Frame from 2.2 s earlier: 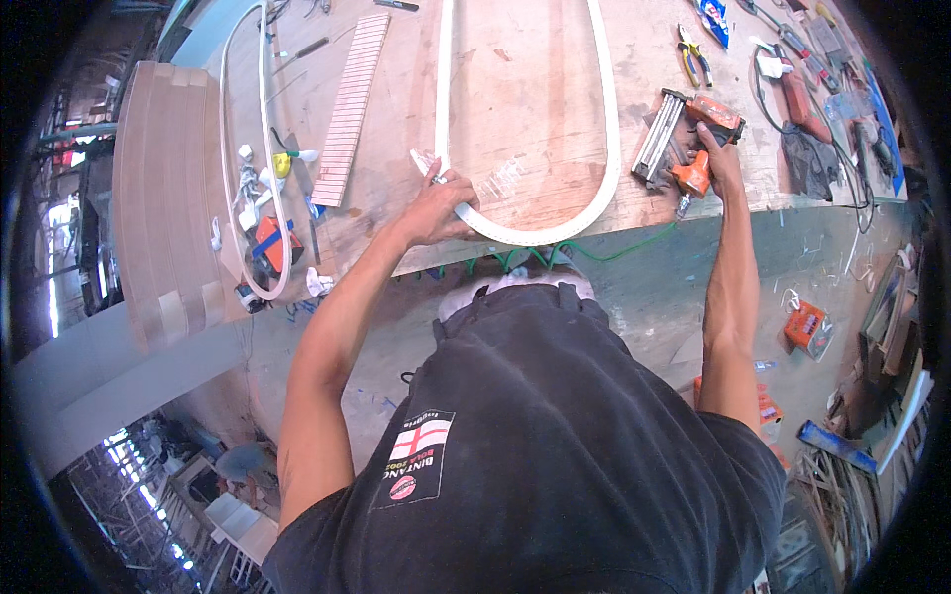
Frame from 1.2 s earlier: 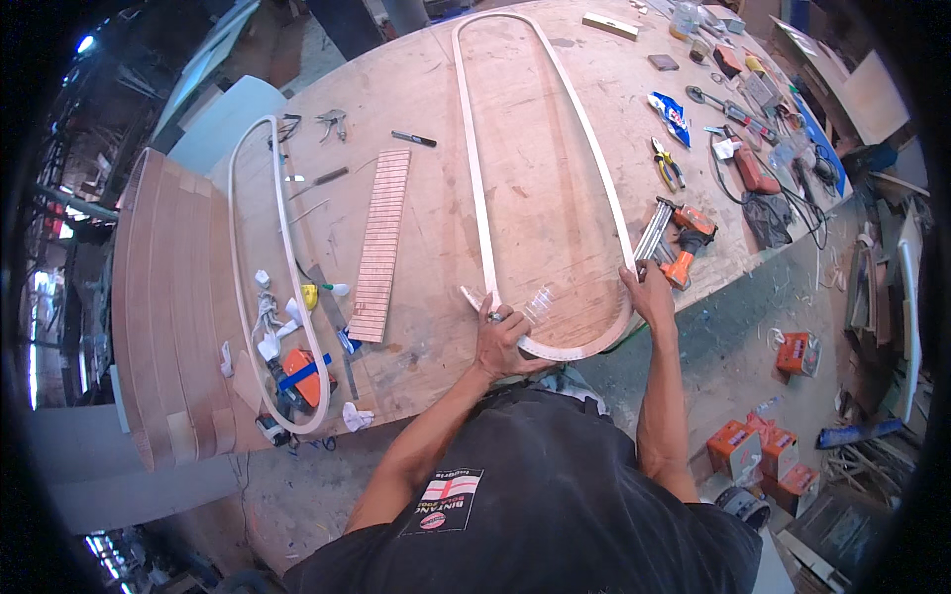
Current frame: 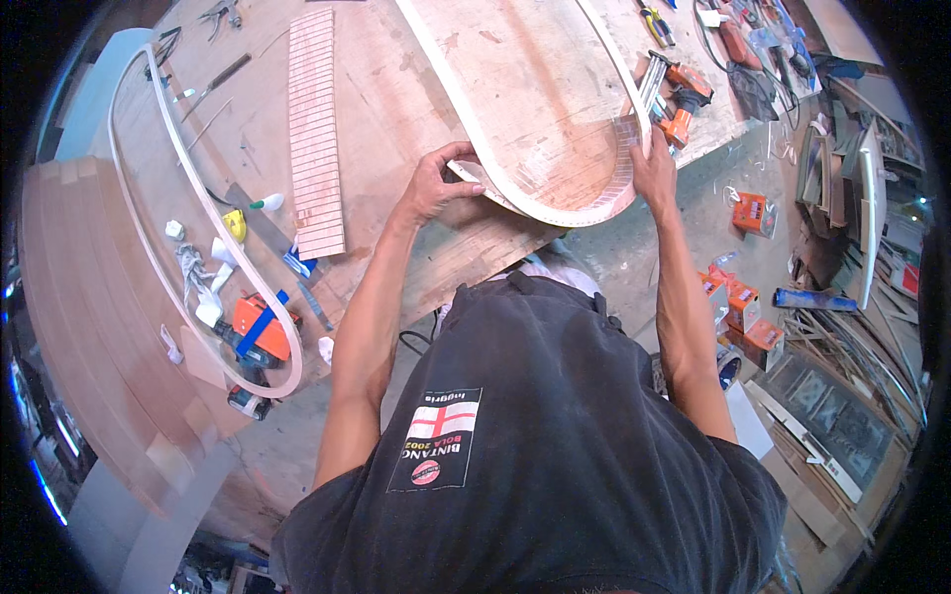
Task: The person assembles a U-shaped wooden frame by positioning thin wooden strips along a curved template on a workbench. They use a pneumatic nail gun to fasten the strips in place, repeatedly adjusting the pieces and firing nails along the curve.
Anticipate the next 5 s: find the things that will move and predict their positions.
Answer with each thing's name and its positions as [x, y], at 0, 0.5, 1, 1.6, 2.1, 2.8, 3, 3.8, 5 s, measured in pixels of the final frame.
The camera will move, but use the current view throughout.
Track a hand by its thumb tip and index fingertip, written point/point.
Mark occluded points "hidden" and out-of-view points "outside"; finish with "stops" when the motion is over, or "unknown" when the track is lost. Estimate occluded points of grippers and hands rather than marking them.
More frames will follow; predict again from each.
long oval wooden frame with slotted strip: [535, 89] [503, 54] [501, 59] [496, 60] [493, 54] [466, 54] [465, 50] [459, 59] [455, 64]
left hand: [484, 190]/[482, 149] [492, 187]/[486, 148] [494, 185]/[489, 148] [492, 180]/[471, 143] [517, 200]/[522, 175] [526, 209]/[529, 187] [526, 208]/[529, 186] [526, 211]/[533, 190] [541, 221]/[523, 202]
right hand: [633, 141]/[647, 127] [622, 116]/[642, 98] [549, 213]/[553, 190] [551, 211]/[553, 191] [556, 214]/[555, 190] [587, 213]/[584, 189] [574, 214]/[571, 189] [566, 218]/[563, 203] [564, 224]/[562, 206]

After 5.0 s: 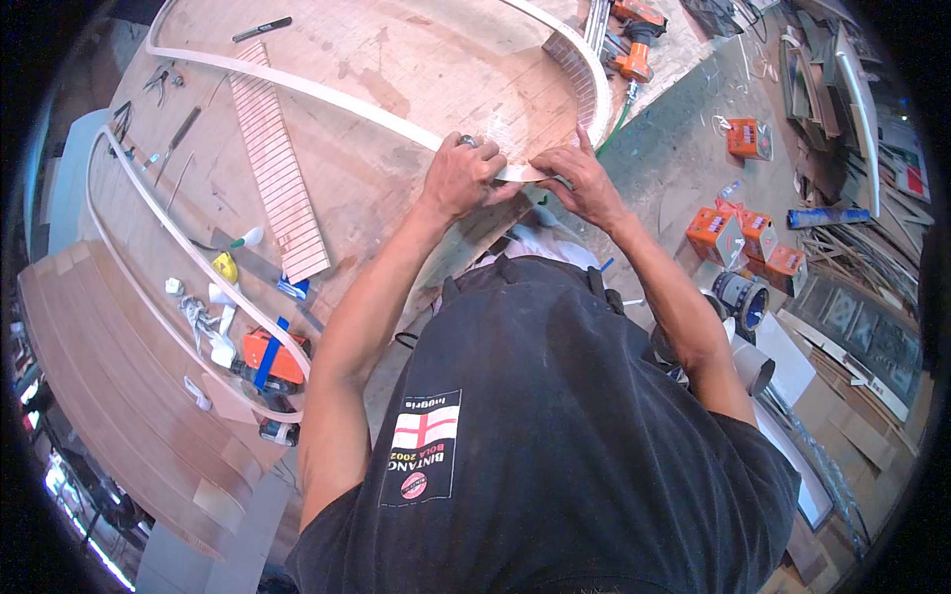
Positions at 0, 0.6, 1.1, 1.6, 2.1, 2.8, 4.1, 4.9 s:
orange pneumatic nail gun: [626, 36] [626, 36] [626, 36] [655, 47] [687, 187] [547, 199] [536, 200] [527, 204]
right hand: [542, 182]/[534, 165] [550, 178]/[530, 159] [635, 56]/[652, 57] [656, 55]/[656, 60] [700, 200]/[699, 184] [583, 192]/[593, 188] [575, 197]/[585, 190] [571, 199]/[579, 191]

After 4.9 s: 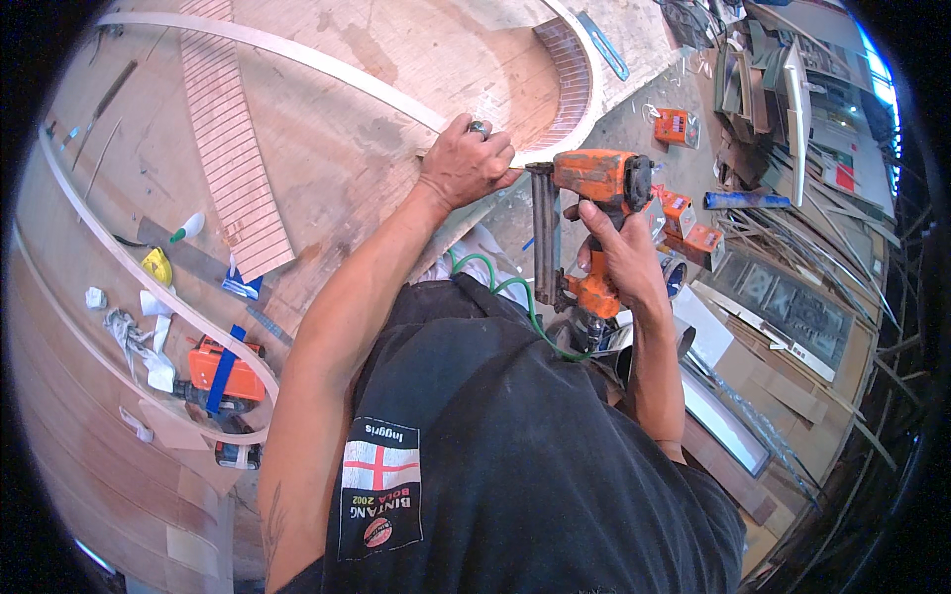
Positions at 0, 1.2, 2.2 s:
orange pneumatic nail gun: [590, 212] [603, 210] [612, 207]
long oval wooden frame with slotted strip: [371, 30] [371, 12] [386, 7]
left hand: [515, 172]/[496, 159] [482, 171]/[478, 139] [480, 166]/[485, 145]

